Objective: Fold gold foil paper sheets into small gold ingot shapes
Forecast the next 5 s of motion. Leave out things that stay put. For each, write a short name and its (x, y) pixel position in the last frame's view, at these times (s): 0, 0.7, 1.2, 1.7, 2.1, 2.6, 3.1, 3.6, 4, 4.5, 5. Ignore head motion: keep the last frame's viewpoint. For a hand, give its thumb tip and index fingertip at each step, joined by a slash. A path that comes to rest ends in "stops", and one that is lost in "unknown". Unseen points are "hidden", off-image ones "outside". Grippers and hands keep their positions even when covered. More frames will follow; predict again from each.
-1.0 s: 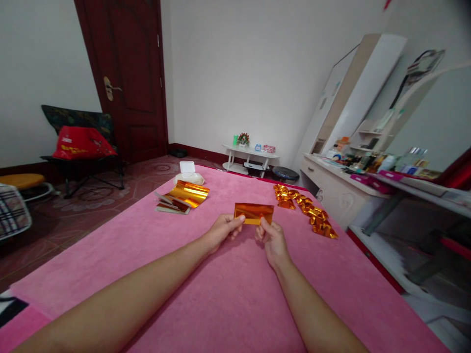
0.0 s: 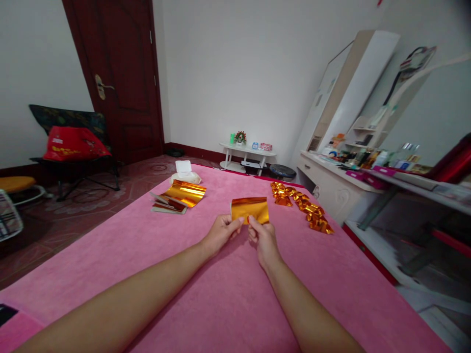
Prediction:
gold foil paper sheet: (249, 210) (243, 228) (240, 230) (244, 214) (237, 207) (248, 208) (244, 221) (246, 225) (241, 225) (246, 227) (238, 225)
left hand: (244, 218)/(238, 232) (240, 217)/(236, 225) (232, 212)/(231, 219) (241, 219)/(239, 226) (242, 216)/(239, 227) (235, 211)/(233, 220) (231, 221)/(225, 229) (233, 230)/(243, 218) (231, 232)/(242, 220) (232, 230)/(242, 220) (229, 228)/(235, 217)
right hand: (250, 217)/(251, 232) (253, 219)/(250, 221) (252, 223)/(253, 235) (260, 216)/(259, 228) (246, 218)/(244, 228) (255, 217)/(254, 233) (263, 222)/(264, 233) (214, 249)/(227, 222) (235, 235)/(250, 221) (239, 229)/(256, 217) (239, 231)/(251, 218)

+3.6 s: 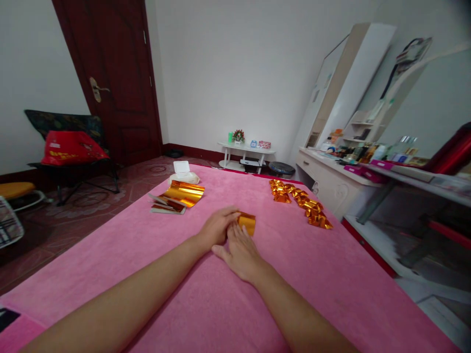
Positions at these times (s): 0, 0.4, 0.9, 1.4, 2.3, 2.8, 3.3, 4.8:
gold foil paper sheet: (245, 223) (240, 223) (245, 224) (238, 223) (235, 222) (241, 220) (239, 232) (235, 221)
left hand: (232, 228)/(242, 216) (230, 230)/(241, 218) (231, 229)/(241, 218) (229, 226)/(234, 215) (231, 228)/(236, 215) (219, 212)/(222, 208) (227, 209)/(238, 216) (228, 219)/(223, 199)
right hand: (213, 247)/(226, 220) (234, 233)/(249, 219) (238, 227)/(255, 215) (238, 229)/(251, 215) (233, 231)/(237, 209) (268, 225)/(269, 213) (264, 216)/(254, 218) (258, 227)/(248, 210)

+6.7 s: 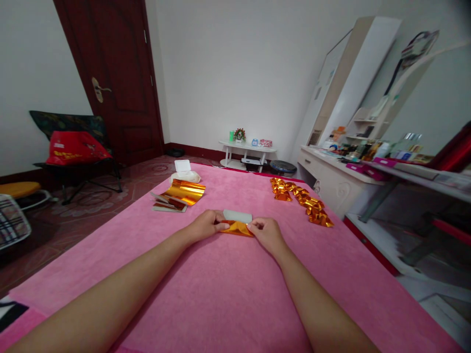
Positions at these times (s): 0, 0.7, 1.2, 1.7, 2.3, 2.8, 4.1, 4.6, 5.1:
gold foil paper sheet: (238, 223) (241, 212) (243, 204) (241, 206) stops
left hand: (230, 226)/(224, 231) (232, 222)/(228, 224) (233, 214)/(228, 226) (235, 216)/(236, 218) (237, 215)/(236, 219) (237, 215)/(235, 219) (234, 214)/(232, 217) stops
right hand: (250, 225)/(249, 231) (253, 218)/(251, 221) (256, 215)/(253, 219) (256, 215)/(255, 218) (257, 215)/(261, 219) (257, 215)/(260, 221) (256, 216)/(261, 221) (255, 216)/(261, 215) (254, 216)/(259, 212)

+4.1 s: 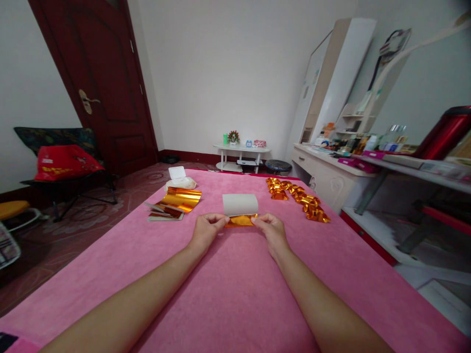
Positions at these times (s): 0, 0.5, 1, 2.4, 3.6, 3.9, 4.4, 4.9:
gold foil paper sheet: (240, 211) (240, 211) (240, 211) (239, 212) (239, 213) (238, 216) (237, 221) (238, 224)
left hand: (231, 218)/(229, 222) (230, 218)/(228, 221) (229, 217)/(227, 221) (229, 219)/(225, 222) (228, 220)/(221, 215) (226, 223)/(225, 225) (225, 228)/(231, 228) (233, 229)/(239, 226)
right hand: (253, 218)/(258, 222) (252, 219)/(258, 217) (251, 219)/(256, 214) (251, 218)/(255, 215) (251, 220)/(255, 215) (249, 223)/(251, 224) (249, 231)/(243, 227) (248, 231)/(242, 231)

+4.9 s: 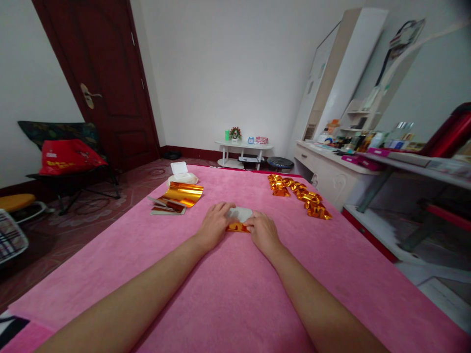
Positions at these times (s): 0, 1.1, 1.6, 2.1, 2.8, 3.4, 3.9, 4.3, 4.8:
left hand: (234, 224)/(240, 222) (238, 229)/(244, 227) (232, 227)/(242, 227) (239, 227)/(240, 227) (224, 230)/(241, 228) (240, 232)/(242, 225) (223, 231)/(239, 226) (229, 228)/(237, 226) (233, 230)/(223, 201)
right hand: (249, 227)/(243, 226) (235, 228)/(244, 227) (254, 230)/(246, 225) (256, 230)/(246, 226) (237, 230)/(245, 227) (251, 233)/(247, 226) (247, 231)/(247, 226) (260, 222)/(258, 218) (248, 230)/(253, 212)

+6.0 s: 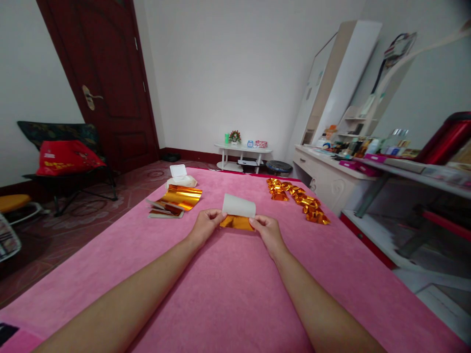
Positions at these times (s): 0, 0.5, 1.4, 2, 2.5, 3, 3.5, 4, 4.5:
gold foil paper sheet: (238, 213) (243, 209) (248, 204) (238, 210) (239, 206) (232, 204) (236, 208) (255, 206) (238, 211)
left hand: (229, 213)/(227, 220) (231, 213)/(232, 217) (224, 206)/(219, 224) (233, 213)/(235, 227) (235, 212)/(232, 229) (228, 209)/(225, 225) (232, 211)/(228, 228) (220, 205)/(225, 219) (230, 211)/(231, 217)
right hand: (250, 219)/(250, 226) (245, 217)/(241, 215) (250, 213)/(251, 224) (252, 213)/(248, 222) (243, 213)/(246, 232) (240, 214)/(240, 232) (265, 207)/(255, 217) (265, 209)/(267, 222) (249, 213)/(248, 222)

